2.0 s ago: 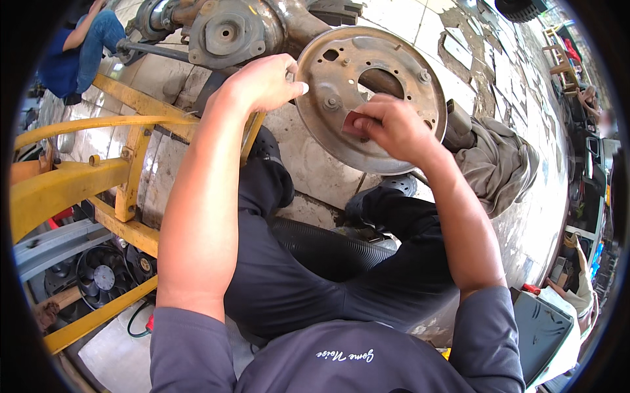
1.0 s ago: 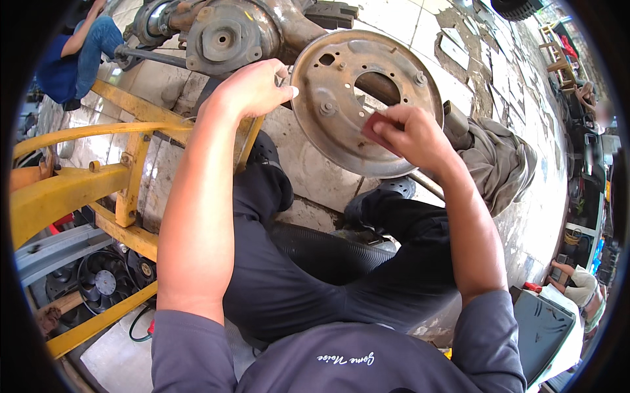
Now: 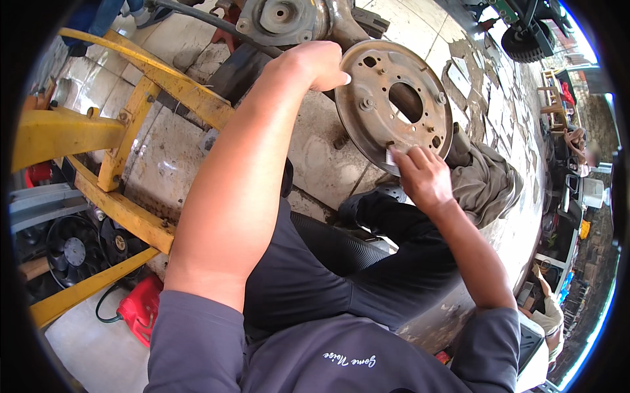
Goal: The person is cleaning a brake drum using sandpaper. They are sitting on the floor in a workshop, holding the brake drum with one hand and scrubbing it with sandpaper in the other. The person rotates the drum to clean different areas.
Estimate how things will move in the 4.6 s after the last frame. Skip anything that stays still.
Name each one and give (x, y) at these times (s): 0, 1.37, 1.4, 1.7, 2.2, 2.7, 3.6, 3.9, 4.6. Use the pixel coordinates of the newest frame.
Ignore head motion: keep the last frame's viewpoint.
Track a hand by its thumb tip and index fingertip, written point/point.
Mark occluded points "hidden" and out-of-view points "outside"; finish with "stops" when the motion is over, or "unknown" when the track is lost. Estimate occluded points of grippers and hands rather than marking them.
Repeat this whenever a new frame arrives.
sandpaper piece (red-brown with white back): (393, 157) (378, 158) (377, 157) (430, 147) (394, 172) (404, 155) (400, 164) (398, 177) (418, 150)
right hand: (402, 163)/(398, 154) (394, 167)/(390, 158) (392, 166)/(388, 156) (429, 143)/(432, 145) (402, 156)/(397, 163) (407, 144)/(400, 151) (406, 150)/(399, 153) (404, 160)/(402, 167) (415, 163)/(424, 157)

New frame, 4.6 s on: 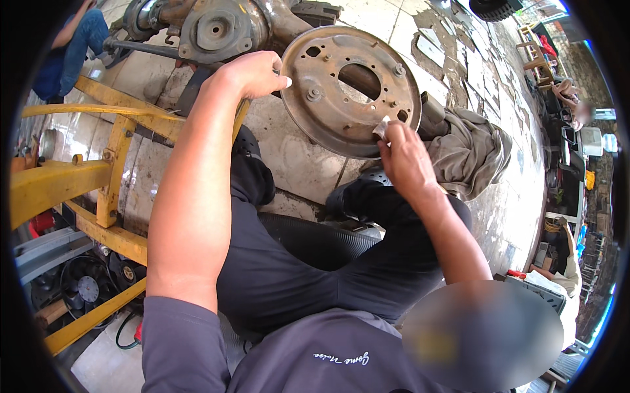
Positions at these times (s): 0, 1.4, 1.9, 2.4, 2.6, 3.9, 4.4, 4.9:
sandpaper piece (red-brown with white back): (383, 129) (369, 130) (380, 126) (382, 133) (379, 131) (367, 136) (366, 134) (364, 132)
left hand: (285, 82)/(274, 69) (274, 86)/(262, 73) (274, 86)/(262, 73) (277, 90)/(264, 73) (281, 89)/(268, 71) (268, 92)/(259, 79) stops
right hand: (384, 143)/(391, 135) (366, 150)/(376, 120) (369, 152)/(373, 121) (371, 156)/(368, 128) (371, 154)/(371, 127) (362, 160)/(362, 129) (343, 155)/(358, 127) (345, 152)/(354, 127)

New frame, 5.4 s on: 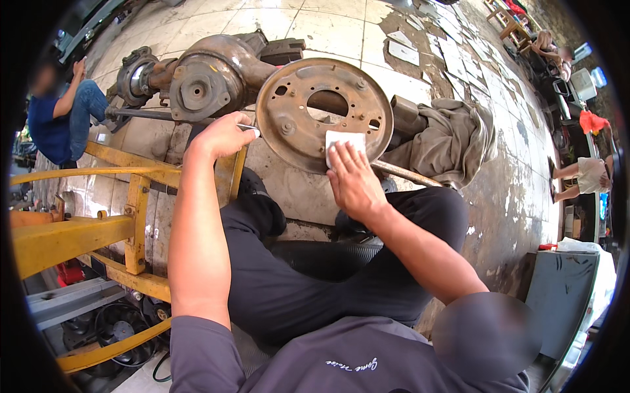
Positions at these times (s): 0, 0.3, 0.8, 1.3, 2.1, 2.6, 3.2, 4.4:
sandpaper piece (red-brown with white back): (345, 147) (343, 147) (345, 147) (341, 147) (356, 139) (350, 141) (360, 141) (361, 143)

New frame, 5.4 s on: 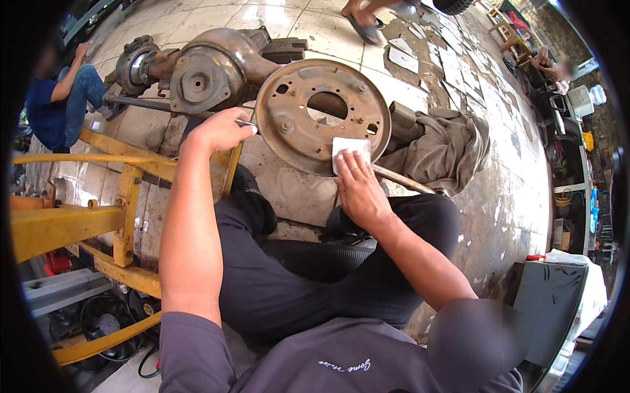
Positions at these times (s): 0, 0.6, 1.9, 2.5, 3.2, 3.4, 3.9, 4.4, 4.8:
sandpaper piece (red-brown with white back): (351, 153) (344, 142) (345, 139) (342, 135) (345, 143) stops
right hand: (341, 175)/(345, 153) (328, 168)/(333, 145) (322, 164)/(331, 137) (328, 163)/(331, 139) (329, 165)/(331, 142) (328, 167)/(331, 143) (328, 169)/(331, 145) (328, 167)/(332, 143) (332, 164)/(335, 141)

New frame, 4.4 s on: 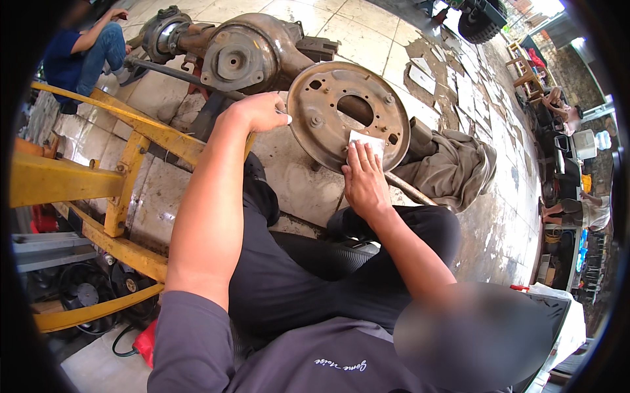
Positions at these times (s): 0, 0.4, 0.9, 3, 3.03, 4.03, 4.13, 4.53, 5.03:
sandpaper piece (red-brown with white back): (366, 146) (368, 146) (370, 146) (370, 158) (376, 154) (383, 154) (379, 157) (387, 153) (378, 151)
right hand: (347, 169)/(353, 147) (350, 166)/(356, 145) (351, 167)/(358, 146) (359, 171)/(368, 152) (359, 171)/(367, 151) (366, 169)/(374, 151) (362, 175)/(369, 156) (369, 166)/(378, 151) (360, 169)/(369, 149)

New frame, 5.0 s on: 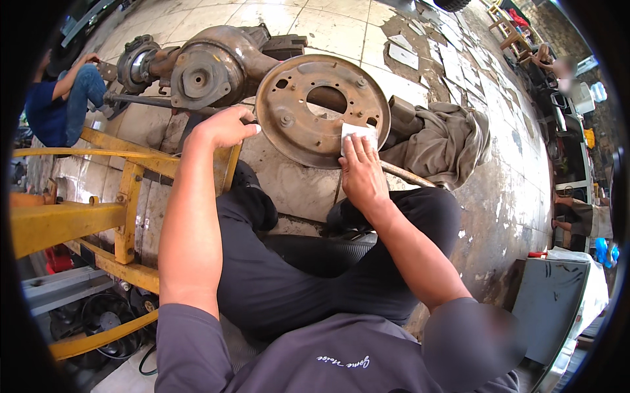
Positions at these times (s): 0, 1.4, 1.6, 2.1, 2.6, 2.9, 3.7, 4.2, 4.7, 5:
sandpaper piece (red-brown with white back): (358, 139) (343, 135) (341, 137) (342, 135) (343, 137) (341, 131) (345, 132) (347, 135) (348, 136) (344, 140)
left hand: (258, 131)/(249, 124) (262, 135)/(252, 125) (263, 135)/(254, 125) (265, 133)/(255, 121) (270, 135)/(260, 126) (265, 136)/(255, 123) (261, 130)/(247, 112) (258, 132)/(243, 113) (260, 131)/(246, 114) (267, 134)/(253, 113)
right hand: (342, 160)/(349, 138) (331, 159)/(334, 136) (330, 162)/(331, 138) (331, 160)/(332, 137) (332, 163)/(333, 140) (329, 156)/(329, 134) (327, 155)/(332, 133) (328, 156)/(335, 135) (329, 156)/(335, 136) (329, 163)/(333, 141)

